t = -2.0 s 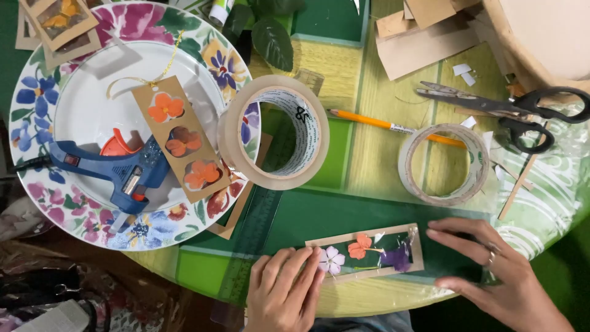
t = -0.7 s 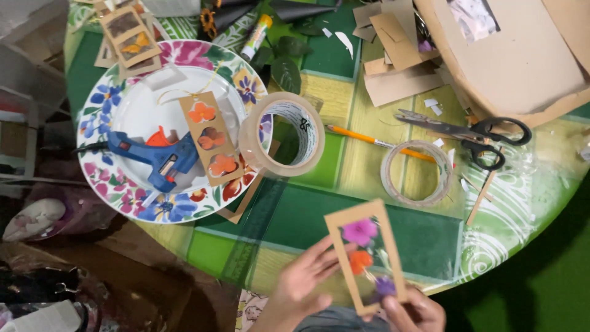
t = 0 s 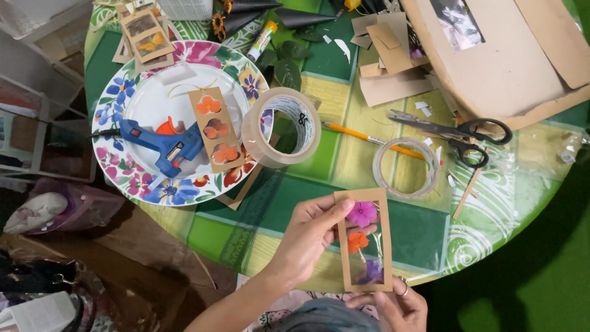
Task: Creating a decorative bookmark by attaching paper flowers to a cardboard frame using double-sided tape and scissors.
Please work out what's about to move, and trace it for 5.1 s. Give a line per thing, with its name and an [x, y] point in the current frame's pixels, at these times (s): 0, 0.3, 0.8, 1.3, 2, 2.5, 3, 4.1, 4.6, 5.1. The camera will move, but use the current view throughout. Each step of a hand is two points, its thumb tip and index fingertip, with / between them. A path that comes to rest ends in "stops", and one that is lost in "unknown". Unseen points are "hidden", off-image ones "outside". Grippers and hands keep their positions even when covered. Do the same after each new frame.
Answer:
cardboard frame bookmark with purple, orange and pink flowers: [364, 241] [366, 241] [365, 243] [369, 247] [371, 248] [371, 243] [372, 239] [364, 294] [373, 273] [366, 252]
left hand: [351, 205]/[370, 201] [353, 202]/[372, 200] [351, 198]/[366, 187] [362, 206]/[378, 190] [364, 205]/[380, 198] [361, 200]/[375, 190] [357, 194]/[372, 185] unknown
right hand: [374, 294]/[365, 281] [357, 292]/[357, 284] [363, 291]/[358, 277] [380, 280]/[367, 275] [380, 281]/[367, 276] [369, 292]/[366, 267] [358, 283]/[358, 275] [420, 263]/[426, 244] [414, 255]/[386, 241] [377, 225]/[369, 236]

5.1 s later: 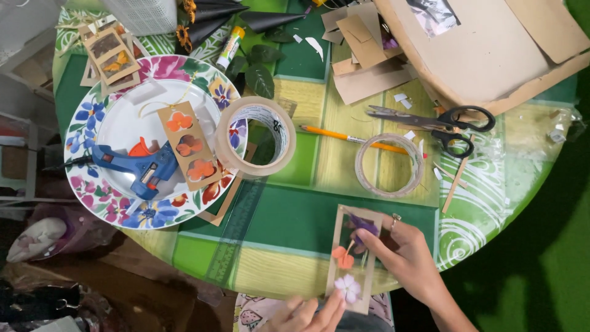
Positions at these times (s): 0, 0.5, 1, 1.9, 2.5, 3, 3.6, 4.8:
cardboard frame bookmark with purple, orange and pink flowers: [353, 259] [347, 249] [345, 245] [346, 249] [348, 248] [347, 247] [347, 248] [341, 240]
left hand: [336, 311]/[342, 299] [336, 320]/[344, 300] [333, 297]/[344, 267] [347, 243]/[357, 219] [350, 253]/[358, 214] [347, 248]/[363, 221] [349, 278]/[356, 220] [357, 223]/[357, 183]
right hand: [361, 232]/[354, 243] [407, 239]/[400, 224] [376, 298]/[359, 279] [362, 313]/[354, 278] [357, 322]/[354, 279] [355, 322]/[355, 279] [360, 314]/[356, 279] [468, 181]/[451, 167]

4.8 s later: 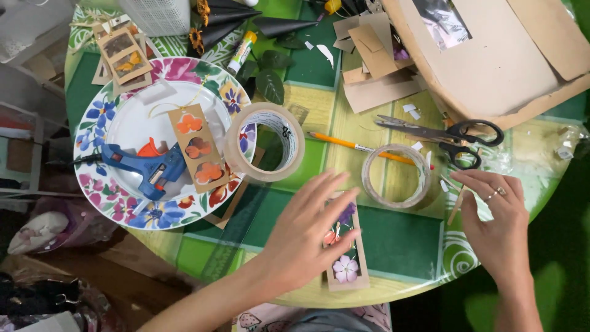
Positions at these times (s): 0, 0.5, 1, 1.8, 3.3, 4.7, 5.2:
thin white double-sided tape roll: [395, 176] [419, 172] [368, 170] [359, 181] [360, 181] [385, 175] [409, 182]
black-handled scissors: [444, 136] [460, 152] [452, 144] [477, 173] [447, 166] [460, 100] [466, 101]
small white piece of double-sided tape: hidden hidden hidden hidden hidden [387, 81] [378, 182]
left hand: [359, 230]/[360, 190] [432, 208]/[427, 148] [378, 164]/[384, 146] [368, 191]/[377, 164] [373, 191]/[387, 154] [412, 105]/[391, 72] [341, 180]/[384, 172]
right hand: [469, 192]/[452, 178] [467, 164]/[471, 135] [477, 164]/[472, 148] [491, 210]/[466, 178] [471, 194]/[441, 161] [469, 127]/[482, 100] [442, 170]/[464, 150]

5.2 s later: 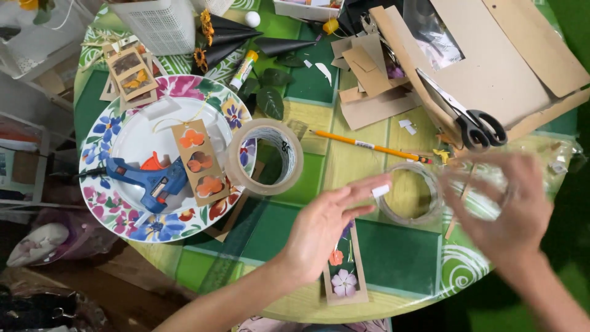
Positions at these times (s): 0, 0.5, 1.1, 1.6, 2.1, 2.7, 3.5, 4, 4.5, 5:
small white piece of double-sided tape: [380, 191] [395, 217] [392, 238] [389, 240] [396, 239] [375, 228] [336, 265] [359, 314] [374, 317] [387, 266]
left hand: [344, 189]/[385, 181] [363, 231]/[398, 203] [393, 245]/[392, 234] [388, 242]/[387, 249] [394, 242]/[397, 249] [375, 238]/[375, 238] [338, 268]/[336, 262] [326, 312]/[348, 325] [355, 315]/[362, 314] [331, 313]/[335, 280]
right hand: [444, 179]/[465, 159] [393, 230]/[403, 228] [396, 239]/[395, 241] [398, 243]/[392, 233] [400, 231]/[407, 239] [468, 240]/[466, 245] [411, 324]/[416, 330] [372, 324]/[363, 315] [383, 322]/[389, 320] [387, 296]/[386, 273]

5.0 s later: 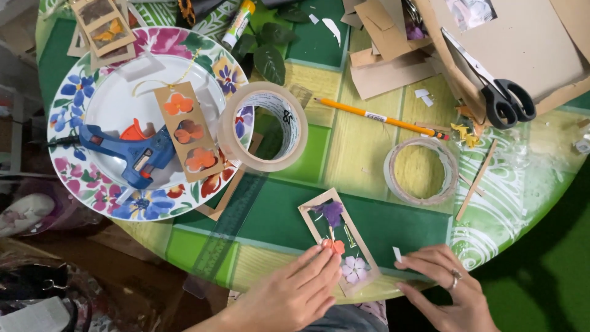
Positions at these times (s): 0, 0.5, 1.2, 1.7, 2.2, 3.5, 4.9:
small white piece of double-sided tape: [397, 255] [366, 250] [382, 278] [364, 280] hidden hidden hidden
left hand: [337, 302]/[341, 268] [356, 299]/[341, 270] [347, 284]/[340, 274] [356, 285]/[352, 269] [356, 285]/[352, 269] [357, 288]/[352, 269] [358, 289]/[353, 267]
right hand: [396, 285]/[397, 262] [366, 276]/[366, 249] [387, 289]/[385, 278] [368, 279]/[372, 281] [366, 274]/[372, 276] [365, 272]/[372, 278] [367, 271]/[371, 268]

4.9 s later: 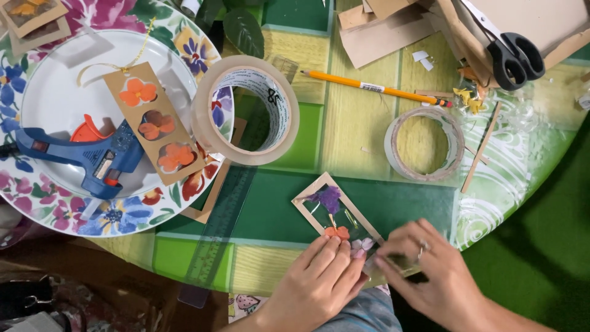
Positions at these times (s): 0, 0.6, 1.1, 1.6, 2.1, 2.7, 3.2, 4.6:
right hand: [376, 257]/[381, 253] [378, 274]/[376, 259] [375, 267]/[379, 261] [371, 267]/[376, 263] [370, 272]/[377, 266] [373, 267]/[372, 258] [373, 265]/[374, 261] [371, 276]/[372, 268]

